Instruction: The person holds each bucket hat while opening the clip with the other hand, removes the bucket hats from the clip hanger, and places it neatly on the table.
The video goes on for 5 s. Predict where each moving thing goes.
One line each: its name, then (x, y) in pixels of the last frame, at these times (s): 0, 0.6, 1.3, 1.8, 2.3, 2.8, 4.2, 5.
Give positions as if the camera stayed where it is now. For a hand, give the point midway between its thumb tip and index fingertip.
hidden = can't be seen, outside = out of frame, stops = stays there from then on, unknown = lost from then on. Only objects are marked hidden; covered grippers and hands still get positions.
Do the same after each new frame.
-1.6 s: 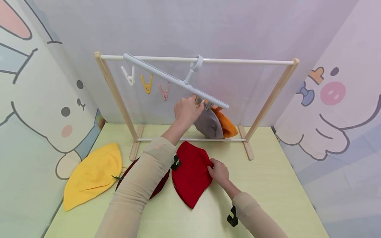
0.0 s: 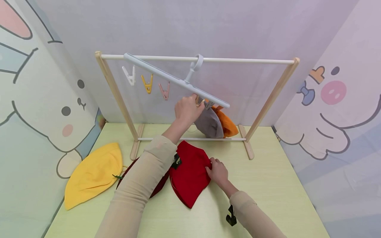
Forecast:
right hand: (208, 167) (209, 165) (210, 162) (214, 151) (218, 145) (221, 141) (219, 135) (224, 131)

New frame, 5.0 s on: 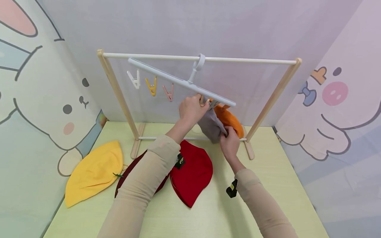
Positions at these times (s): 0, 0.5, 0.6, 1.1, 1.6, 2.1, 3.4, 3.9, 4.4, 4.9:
gray bucket hat: (211, 126) (213, 130) (214, 131) (216, 134) (221, 137) (220, 140) (215, 143) (215, 144) (214, 146) (212, 149)
left hand: (204, 103) (204, 104) (205, 103) (205, 104) (208, 103) (207, 103) (205, 101) (208, 104) (215, 108) (218, 110)
right hand: (225, 131) (229, 132) (230, 133) (233, 136) (238, 138) (238, 143) (231, 148) (230, 149) (227, 151) (224, 153)

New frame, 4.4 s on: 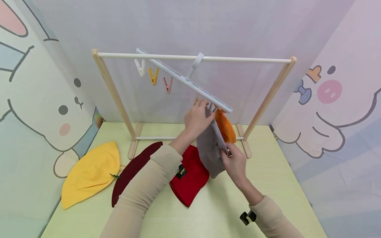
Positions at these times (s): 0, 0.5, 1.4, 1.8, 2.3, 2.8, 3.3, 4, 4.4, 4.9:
gray bucket hat: (210, 145) (209, 149) (208, 152) (209, 152) (211, 152) (214, 153) (218, 156) (227, 153) (233, 151) (229, 154)
left hand: (212, 108) (214, 110) (215, 110) (215, 111) (213, 111) (214, 111) (215, 110) (218, 110) stops
right hand: (224, 150) (221, 152) (218, 154) (220, 154) (223, 154) (227, 155) (231, 157) (243, 155) (251, 152) (249, 155)

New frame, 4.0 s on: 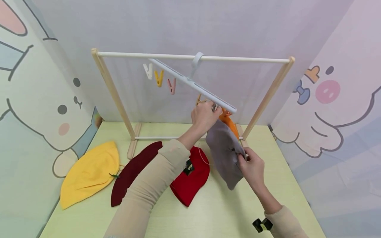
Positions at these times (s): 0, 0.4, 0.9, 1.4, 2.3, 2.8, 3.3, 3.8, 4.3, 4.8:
gray bucket hat: (226, 153) (231, 151) (228, 153) (226, 159) (227, 164) (227, 165) (227, 167) stops
left hand: (216, 110) (217, 110) (218, 111) (221, 110) (222, 109) stops
right hand: (241, 154) (250, 152) (247, 155) (243, 158) (243, 160) (245, 162) (245, 165) (246, 166) stops

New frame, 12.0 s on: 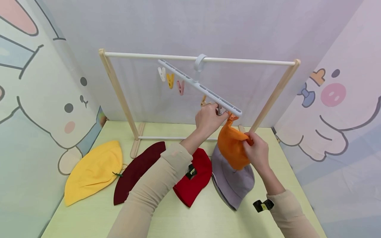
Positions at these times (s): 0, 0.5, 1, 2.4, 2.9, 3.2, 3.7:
orange bucket hat: (233, 146) (233, 151) (230, 153) (228, 153) (227, 156) stops
left hand: (224, 114) (224, 113) (223, 113) (226, 118) (230, 120) stops
right hand: (246, 139) (246, 143) (243, 146) (239, 149) (236, 152) (235, 153) (234, 154)

